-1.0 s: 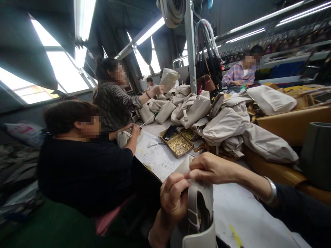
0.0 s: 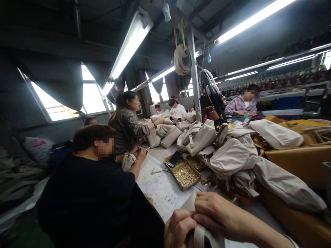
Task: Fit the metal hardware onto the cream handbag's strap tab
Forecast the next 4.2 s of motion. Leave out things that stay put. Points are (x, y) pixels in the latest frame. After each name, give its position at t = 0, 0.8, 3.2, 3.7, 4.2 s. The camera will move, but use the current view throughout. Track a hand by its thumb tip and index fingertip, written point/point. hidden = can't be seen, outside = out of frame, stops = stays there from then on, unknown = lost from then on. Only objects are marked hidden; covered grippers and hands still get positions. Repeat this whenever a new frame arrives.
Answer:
cream handbag with flap: (202, 231) (196, 238) (252, 111) stops
cream handbag with buckled strap: hidden hidden outside (231, 240) (223, 214)
right hand: (192, 216)/(204, 223) (281, 233)/(283, 235) (249, 221)/(245, 204) (254, 223)/(251, 205) (255, 223)/(248, 202)

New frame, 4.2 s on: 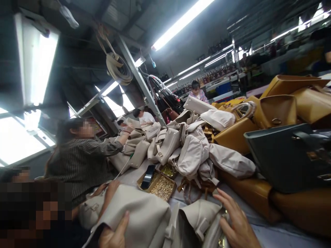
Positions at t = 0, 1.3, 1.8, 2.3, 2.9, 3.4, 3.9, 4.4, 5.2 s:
cream handbag with buckled strap: (199, 226) outside outside outside outside outside outside outside outside
right hand: (226, 216)/(215, 197) (231, 223)/(228, 195) (230, 226)/(225, 196) (235, 231)/(227, 221) (228, 243)/(219, 241) (215, 215)/(209, 211) outside outside outside

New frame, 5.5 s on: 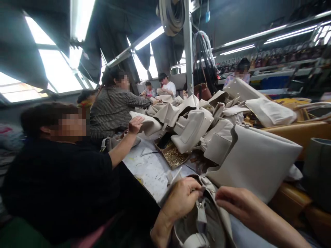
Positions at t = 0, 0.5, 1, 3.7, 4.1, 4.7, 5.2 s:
cream handbag with buckled strap: (199, 217) (194, 217) (193, 217) hidden hidden hidden (191, 203)
left hand: (202, 194)/(205, 198) (190, 181)/(193, 186) (188, 180)/(190, 180) unknown
right hand: (215, 202)/(219, 208) (183, 166)/(183, 168) (181, 162)/(178, 156) unknown

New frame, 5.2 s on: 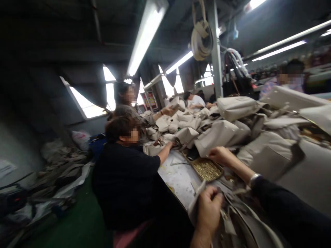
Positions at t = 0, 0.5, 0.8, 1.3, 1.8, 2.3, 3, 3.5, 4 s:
cream handbag with buckled strap: (233, 220) outside outside outside outside outside outside (250, 240) (238, 242)
small gold metal fitting: (208, 156) (237, 191) (242, 194) (243, 195) (243, 195) (244, 196) (251, 201) hidden hidden
left hand: (224, 193)/(225, 197) (232, 194)/(234, 196) (239, 198)/(242, 199) (241, 198)/(246, 198) (240, 198)/(247, 199) (239, 201)/(246, 201) (245, 206)/(254, 206) (213, 195)/(211, 184) (221, 190)/(224, 180)
right hand: (213, 156)/(210, 158) (244, 193)/(241, 195) (249, 198)/(246, 200) (250, 198)/(244, 197) (249, 197)/(245, 197) (249, 201)/(248, 203) (253, 202)/(251, 201) (256, 216)/(249, 217) outside

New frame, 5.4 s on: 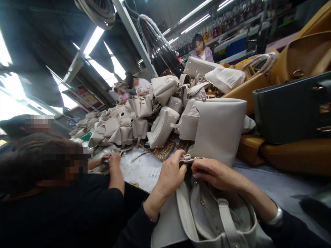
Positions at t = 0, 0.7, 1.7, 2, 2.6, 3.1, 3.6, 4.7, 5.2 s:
cream handbag with buckled strap: (204, 214) (200, 205) (202, 217) (204, 214) (204, 207) (205, 206) (206, 208) (203, 200) (204, 197)
left hand: (183, 165)/(188, 155) (189, 162)/(192, 153) (194, 160)/(194, 160) (196, 160)/(196, 160) (199, 159)/(199, 158) (200, 159)/(200, 158) (200, 159)/(200, 158) (198, 156)/(198, 156) (197, 155)/(197, 154)
right hand: (196, 174)/(197, 179) (198, 172)/(200, 175) (194, 172)/(195, 176) (201, 168)/(198, 172) (203, 164)/(200, 167) (206, 163)/(200, 167) (204, 163)/(201, 166) (200, 161)/(198, 162) (200, 160)/(198, 162)

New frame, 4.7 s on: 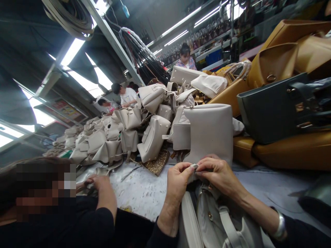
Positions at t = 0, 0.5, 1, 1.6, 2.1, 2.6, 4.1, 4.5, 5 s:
cream handbag with buckled strap: (207, 219) (208, 216) (209, 214) (215, 214) (217, 214) (216, 215) (214, 221) stops
left hand: (195, 167)/(195, 167) (193, 166)/(194, 165) (193, 164)/(194, 163) (194, 163)/(194, 162) (194, 163)/(192, 161) (196, 170)/(194, 159) (190, 172)/(190, 164) (191, 170)/(187, 164) (189, 171)/(187, 163)
right hand: (198, 171)/(196, 173) (197, 171)/(195, 174) (198, 169)/(200, 166) (199, 165)/(201, 166) (199, 167)/(203, 167) (200, 163)/(203, 165) (199, 170)/(199, 164) (206, 179)/(202, 176) (197, 185)/(194, 188)

